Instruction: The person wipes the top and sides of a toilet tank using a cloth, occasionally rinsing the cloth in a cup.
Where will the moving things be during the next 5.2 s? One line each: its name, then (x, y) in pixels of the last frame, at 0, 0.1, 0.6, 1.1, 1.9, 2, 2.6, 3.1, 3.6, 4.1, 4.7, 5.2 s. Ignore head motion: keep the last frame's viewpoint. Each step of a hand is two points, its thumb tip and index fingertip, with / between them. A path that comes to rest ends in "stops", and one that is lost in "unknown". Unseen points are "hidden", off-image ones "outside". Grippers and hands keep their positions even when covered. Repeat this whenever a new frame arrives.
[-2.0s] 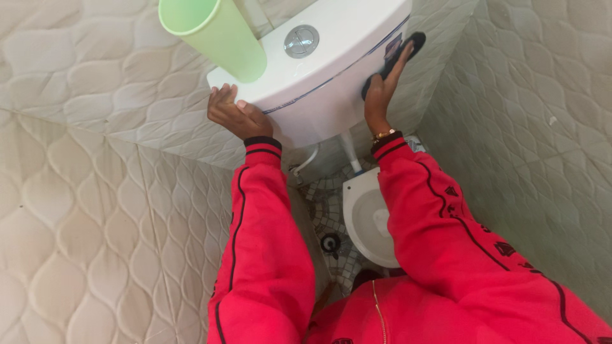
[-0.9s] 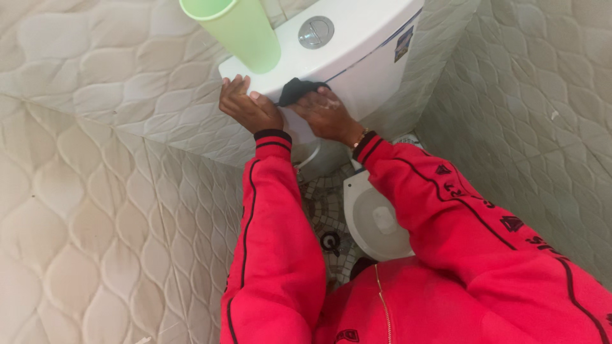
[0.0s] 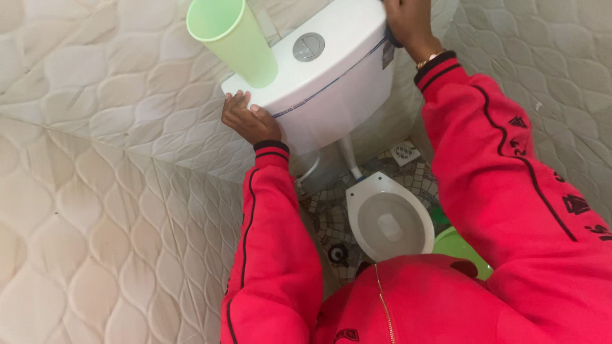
light green plastic cup: (234, 40) (234, 40) (234, 40) (233, 36) (217, 51) (206, 55) (176, 110) (162, 136) (152, 153) (178, 136) (197, 121) (198, 109)
black cloth: (393, 38) (390, 38) (344, 12) (308, 53) (354, 8) (345, 12) (279, 44) (222, 92) (229, 106) (300, 61) (394, 41) (325, 22)
left hand: (253, 105)/(247, 96) (253, 104)/(245, 96) (253, 105)/(248, 94) (272, 49)/(209, 55) (262, 57)/(199, 61) (254, 61)/(189, 65) (220, 112)/(159, 124) (207, 135)/(146, 151) (197, 147)/(136, 168) (222, 134)/(161, 149) (238, 122)/(178, 132) (240, 111)/(179, 119)
right hand: outside/(390, 2) outside/(389, 1) (345, 35)/(336, 17) (317, 75)/(305, 56) (358, 27)/(350, 0) (348, 33)/(342, 7) (257, 98)/(273, 47) (225, 128)/(222, 97) (250, 122)/(231, 118) (311, 88)/(295, 71) outside/(386, 7) (322, 36)/(331, 25)

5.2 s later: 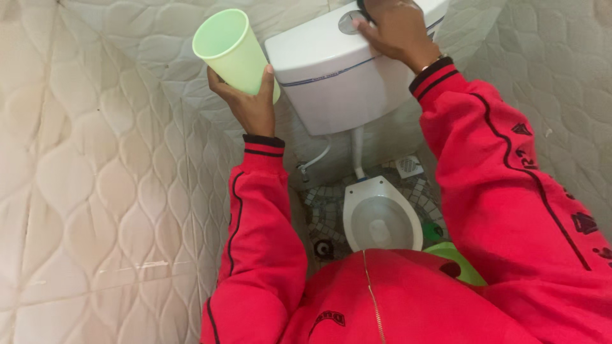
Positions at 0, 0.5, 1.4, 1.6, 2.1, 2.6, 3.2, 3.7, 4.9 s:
light green plastic cup: (234, 55) (245, 20) (258, 17) (261, 17) (265, 11) (272, 27) stops
black cloth: (363, 8) (333, 17) (347, 40) (370, 28) (415, 21) (361, 69) (297, 89) (327, 110) (386, 58)
left hand: (271, 68)/(214, 62) (282, 34)/(222, 23) (292, 32)/(234, 16) (294, 34)/(239, 17) (298, 32)/(244, 11) (292, 50)/(225, 37) (259, 94)/(223, 91) (261, 119)/(235, 117) (308, 127)/(282, 124)
right hand: (359, 20)/(368, 13) (307, 65)/(324, 20) (354, 63)/(334, 47) (382, 51)/(360, 36) (406, 47)/(404, 20) (357, 78)/(363, 67) (304, 107)/(296, 98) (323, 126)/(314, 120) (384, 82)/(379, 66)

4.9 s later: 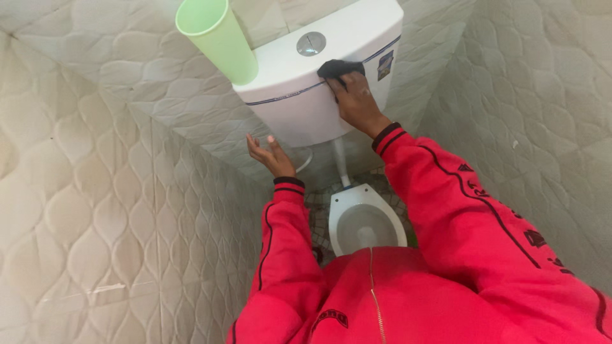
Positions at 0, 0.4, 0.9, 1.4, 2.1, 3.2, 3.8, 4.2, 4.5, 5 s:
black cloth: (339, 69) (366, 43) (411, 12) (392, 55) (361, 101) (288, 102) (265, 110) (272, 118) (277, 121) (282, 130)
left hand: (270, 138)/(247, 136) (274, 140)/(251, 138) (269, 148)/(244, 148) (266, 154)/(243, 153) (271, 153)/(251, 150) (307, 122)/(291, 103) (276, 124)/(245, 104) (281, 126)/(259, 107) (285, 127)/(265, 108) (294, 136)/(275, 117)
right hand: (340, 92)/(332, 77) (360, 82)/(353, 53) (387, 50)/(401, 12) (390, 63)/(409, 31) (367, 93)/(360, 89) (311, 104)/(307, 108) (283, 115)/(276, 109) (284, 125)/(274, 119) (288, 127)/(278, 122) (294, 135)/(285, 130)

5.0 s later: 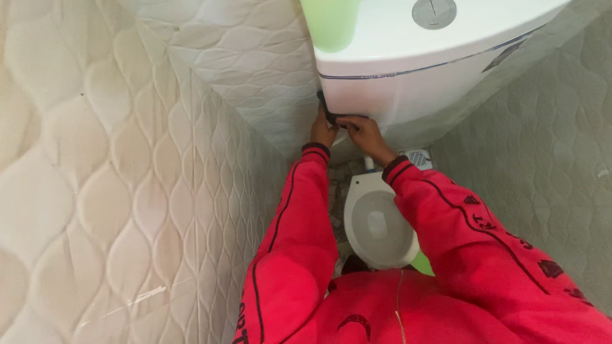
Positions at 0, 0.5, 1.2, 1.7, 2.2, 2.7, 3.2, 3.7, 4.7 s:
black cloth: (332, 116) (335, 124) (361, 130) (394, 126) (431, 120) (450, 115) (448, 155) (434, 188) (419, 223)
left hand: (338, 124)/(322, 97) (347, 129)/(328, 109) (366, 127)/(349, 121) (395, 126)/(385, 127) (426, 122)/(423, 124) (447, 118)/(443, 115) (448, 154)/(448, 146) (431, 190)/(416, 162) (405, 215)/(397, 191)
right hand: (349, 125)/(340, 117) (354, 131)/(344, 125) (379, 133)/(369, 129) (408, 130)/(400, 126) (442, 124)/(433, 122) (463, 121)/(462, 110) (473, 145)/(446, 147) (447, 177)/(427, 176) (418, 217)/(415, 198)

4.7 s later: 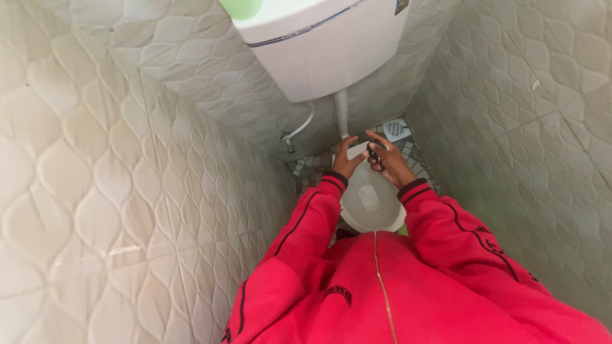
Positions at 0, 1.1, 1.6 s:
black cloth: (374, 154) (387, 166) (384, 158)
left hand: (366, 154)/(355, 136) (383, 164)/(374, 150) (382, 164)/(373, 155)
right hand: (371, 147)/(366, 133) (385, 144)/(387, 158) (397, 143)/(381, 150)

